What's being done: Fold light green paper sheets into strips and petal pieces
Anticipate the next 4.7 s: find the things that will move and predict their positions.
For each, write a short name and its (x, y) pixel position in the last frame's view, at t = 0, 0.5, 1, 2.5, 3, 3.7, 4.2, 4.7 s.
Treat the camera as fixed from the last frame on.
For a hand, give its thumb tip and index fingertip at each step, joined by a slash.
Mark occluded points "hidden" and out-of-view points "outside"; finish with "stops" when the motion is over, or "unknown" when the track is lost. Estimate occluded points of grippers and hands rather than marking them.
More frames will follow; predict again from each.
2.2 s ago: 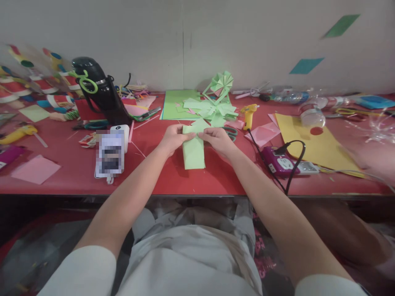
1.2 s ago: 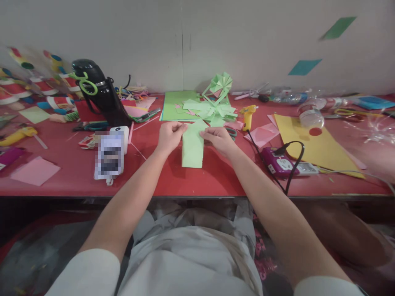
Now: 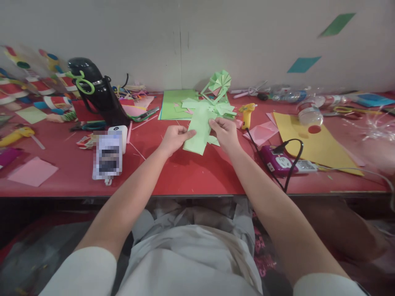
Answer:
light green folded paper sheet: (199, 132) (203, 128) (197, 138) (201, 140) (200, 138) (193, 142) stops
left hand: (199, 131)/(189, 138) (198, 131)/(190, 137) (193, 127)/(190, 131) (194, 134)/(189, 140) (189, 136)/(186, 139) (189, 132)/(187, 136) (191, 132)/(191, 129) (189, 130)/(187, 125)
right hand: (208, 119)/(213, 128) (215, 113)/(220, 124) (202, 125)/(208, 131) (209, 119)/(214, 130) (212, 118)/(216, 129) (205, 122)/(203, 127) (200, 133)/(198, 131) (202, 133)/(196, 127)

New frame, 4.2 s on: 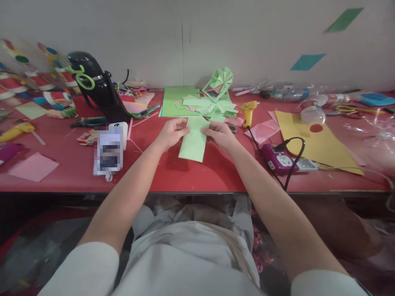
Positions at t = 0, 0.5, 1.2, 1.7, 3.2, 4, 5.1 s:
light green folded paper sheet: (194, 140) (192, 140) (197, 135) (195, 132) (195, 140) (195, 143) (199, 150)
left hand: (192, 129)/(193, 126) (191, 127)/(188, 123) (191, 130)/(193, 120) (190, 128)/(189, 125) (195, 129)/(193, 127) (195, 137)/(192, 130) (198, 142)/(198, 135)
right hand: (201, 130)/(199, 128) (203, 130)/(198, 124) (204, 126)/(204, 125) (200, 128)/(201, 128) (197, 135)/(198, 130) (195, 135)/(196, 131) (194, 133)/(198, 139)

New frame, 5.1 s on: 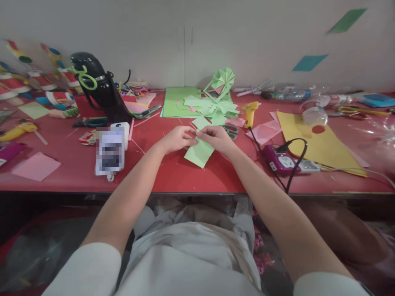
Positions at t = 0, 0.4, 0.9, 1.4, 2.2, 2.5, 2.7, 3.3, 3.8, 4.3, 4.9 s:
light green folded paper sheet: (200, 150) (200, 151) (200, 151) (195, 133) (199, 138) (197, 133) (195, 134) (194, 140) (194, 141) (194, 142) (192, 146)
left hand: (200, 143)/(200, 136) (202, 144)/(199, 140) (202, 143)/(198, 142) (189, 131)/(188, 129) (200, 134)/(197, 133) (197, 126)/(194, 126) (195, 118)/(198, 125) (200, 133)/(196, 130) (199, 132)/(196, 131) (200, 134)/(195, 133) (199, 138)/(197, 137)
right hand: (196, 134)/(200, 139) (196, 134)/(199, 141) (197, 133)/(200, 139) (191, 154)/(188, 135) (196, 134)/(200, 131) (200, 128)/(201, 129) (199, 132)/(202, 129) (197, 131)/(202, 136) (197, 131)/(203, 137) (201, 128)/(204, 129) (201, 142)/(204, 138)

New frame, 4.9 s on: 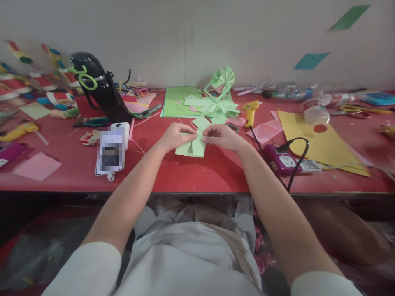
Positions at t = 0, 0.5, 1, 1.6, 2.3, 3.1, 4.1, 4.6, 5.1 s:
light green folded paper sheet: (192, 146) (193, 149) (193, 142) (195, 140) (195, 147) (190, 146) (199, 128) (197, 132) (195, 140)
left hand: (199, 138)/(197, 136) (200, 141)/(198, 140) (199, 135)/(196, 134) (199, 131)/(197, 131) (200, 133)/(196, 133) (194, 128)/(189, 132) (188, 130)/(194, 125) (194, 127)/(193, 126) (198, 131)/(191, 134)
right hand: (201, 142)/(204, 138) (199, 134)/(210, 142) (200, 133)/(204, 136) (202, 128)/(206, 130) (197, 134)/(204, 139) (196, 133)/(200, 139) (199, 134)/(200, 132) (200, 136)/(197, 132) (196, 132)/(201, 141)

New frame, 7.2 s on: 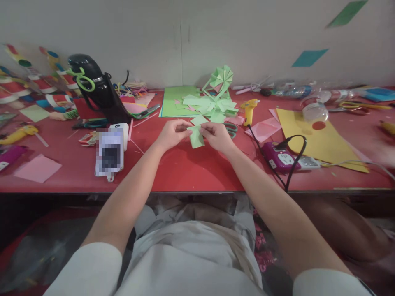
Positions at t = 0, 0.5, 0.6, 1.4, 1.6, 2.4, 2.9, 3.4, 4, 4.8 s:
left hand: (193, 132)/(192, 129) (194, 129)/(192, 131) (193, 129)/(192, 132) (196, 131)/(197, 131) (196, 131)/(196, 132) (197, 128)/(194, 126) (199, 133)/(195, 134) (200, 138)/(193, 135) (196, 132)/(187, 136) unknown

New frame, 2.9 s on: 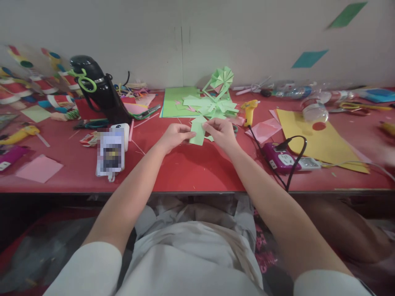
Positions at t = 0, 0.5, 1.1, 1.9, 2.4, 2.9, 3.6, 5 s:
light green folded paper sheet: (198, 132) (199, 131) (195, 135) (191, 135) (192, 137) (198, 139) (198, 135) (194, 138)
left hand: (200, 134)/(196, 135) (200, 139)/(194, 136) (196, 132)/(187, 136) unknown
right hand: (201, 124)/(204, 128) (201, 124)/(204, 128) (199, 126)/(201, 130) (198, 130)/(198, 127) (191, 138)/(192, 128) (202, 126)/(206, 121) (208, 123)/(203, 122) (194, 135)/(195, 138)

